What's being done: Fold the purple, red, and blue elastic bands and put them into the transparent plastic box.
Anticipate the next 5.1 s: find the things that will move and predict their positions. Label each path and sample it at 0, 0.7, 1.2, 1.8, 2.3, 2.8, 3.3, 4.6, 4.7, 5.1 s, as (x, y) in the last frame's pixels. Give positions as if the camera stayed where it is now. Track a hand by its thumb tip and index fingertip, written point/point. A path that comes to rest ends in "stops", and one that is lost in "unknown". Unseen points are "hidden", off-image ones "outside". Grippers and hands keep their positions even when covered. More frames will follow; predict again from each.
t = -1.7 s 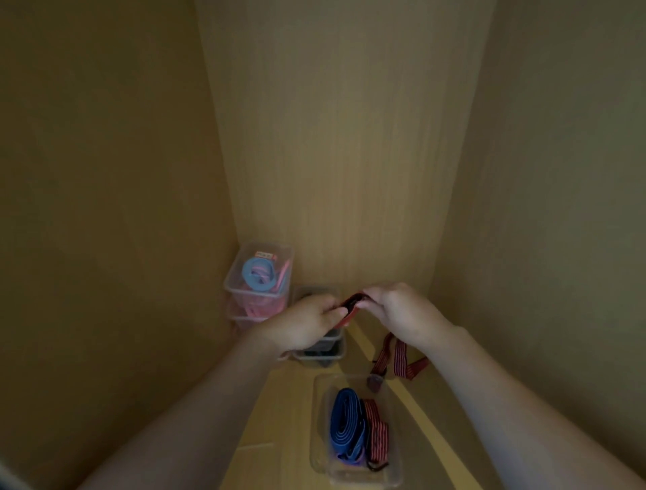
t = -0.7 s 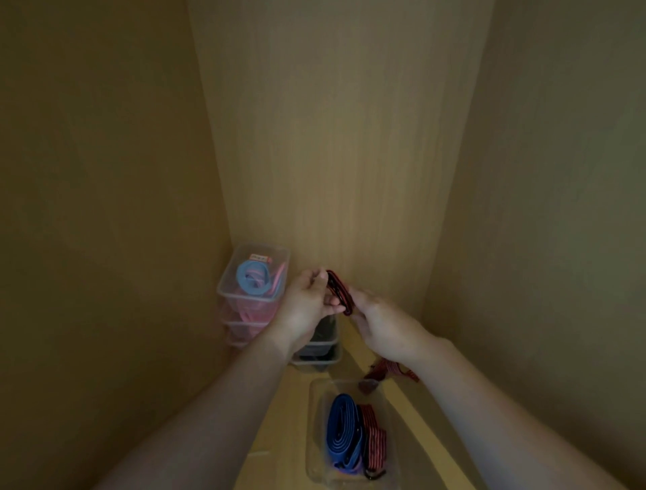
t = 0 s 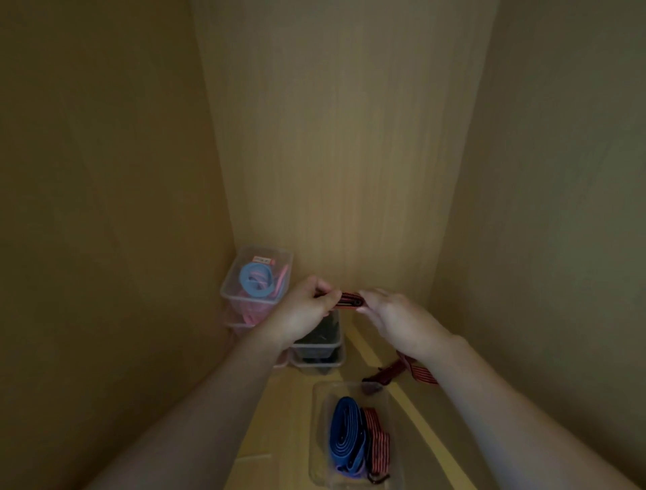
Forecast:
red and black striped elastic band: (348, 300) (347, 299) (344, 303) (353, 307) (355, 312) (347, 312) (347, 284) (356, 286) (360, 283) (366, 291)
left hand: (339, 288)/(337, 294) (347, 294)/(348, 294) (343, 281)/(341, 287) (345, 293)/(350, 300) (366, 311)/(363, 318) (357, 292)/(358, 301) (337, 270)/(338, 276) (349, 266)/(357, 276) stops
right hand: (355, 305)/(351, 292) (364, 314)/(339, 286) (356, 316)/(353, 308) (359, 315)/(352, 296) (366, 308)/(369, 312) (362, 297)/(353, 287) (355, 313)/(348, 278) (358, 313)/(355, 259) (351, 320)/(357, 256) (366, 310)/(357, 275)

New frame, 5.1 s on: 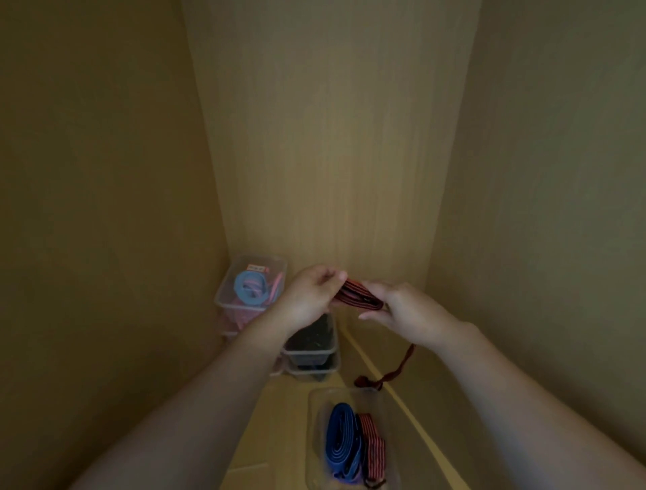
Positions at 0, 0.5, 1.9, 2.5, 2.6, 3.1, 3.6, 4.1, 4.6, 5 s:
red and black striped elastic band: (356, 295) (352, 308) (361, 308) (355, 299) (354, 294) (358, 294) (361, 312) (364, 332) (363, 402) (366, 460)
left hand: (344, 270)/(347, 280) (360, 303)/(359, 305) (355, 291)/(353, 296) (363, 286)/(354, 291) (361, 280)/(354, 284) (356, 285)/(349, 270) (352, 311)/(353, 305) (359, 323)/(361, 319) (363, 448)/(361, 399) (355, 489)/(356, 439)
right hand: (357, 313)/(347, 280) (358, 312)/(354, 296) (365, 317)/(358, 297) (364, 298)/(363, 262) (366, 299)/(361, 261) (366, 318)/(356, 276) (379, 311)/(367, 281) (382, 340)/(378, 297) (374, 417)/(369, 382) (388, 461)/(369, 426)

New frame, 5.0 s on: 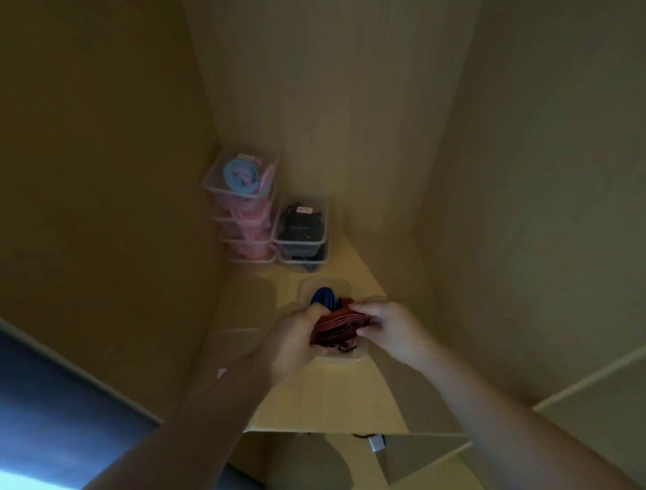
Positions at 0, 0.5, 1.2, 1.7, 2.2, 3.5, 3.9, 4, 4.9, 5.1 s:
red and black striped elastic band: (338, 326) (339, 344) (330, 352) stops
transparent plastic lid with label: (227, 364) (227, 364) (227, 364) (227, 364) (180, 431) (316, 334) (318, 321) (324, 321) (315, 321) (315, 319)
left hand: (329, 348)/(334, 313) (327, 356)/(333, 331) (321, 319)/(320, 289) (260, 352)/(266, 334) (191, 461)/(207, 432) (306, 349)/(319, 336) (309, 320)/(313, 306) (313, 322)/(306, 299) (311, 318)/(307, 283) (317, 305)/(306, 280)
right hand: (359, 330)/(347, 304) (358, 345)/(346, 330) (351, 331)/(344, 323) (295, 349)/(287, 341) (252, 441)/(243, 437) (338, 328)/(332, 310) (332, 303)/(343, 288) (342, 308)/(349, 292) (336, 309)/(349, 287) (333, 310)/(348, 288)

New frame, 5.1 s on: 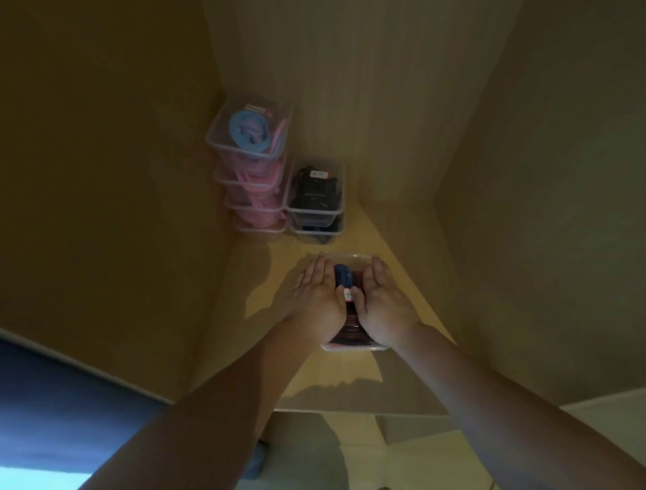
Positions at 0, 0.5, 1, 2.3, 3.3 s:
red and black striped elastic band: (352, 335) (352, 335) (352, 335) (345, 329) (366, 223)
transparent plastic box: (351, 305) (351, 305) (351, 305) (344, 299) (371, 210)
transparent plastic lid with label: (349, 299) (350, 298) (351, 299) (349, 294) (371, 206)
left hand: (338, 279)/(325, 251) (341, 282)/(340, 253) (347, 280)/(344, 249) (343, 337)/(337, 294) (336, 265)/(338, 233)
right hand: (355, 285)/(370, 261) (351, 284)/(356, 259) (350, 283)/(352, 255) (344, 346)/(356, 301) (371, 233)/(368, 213)

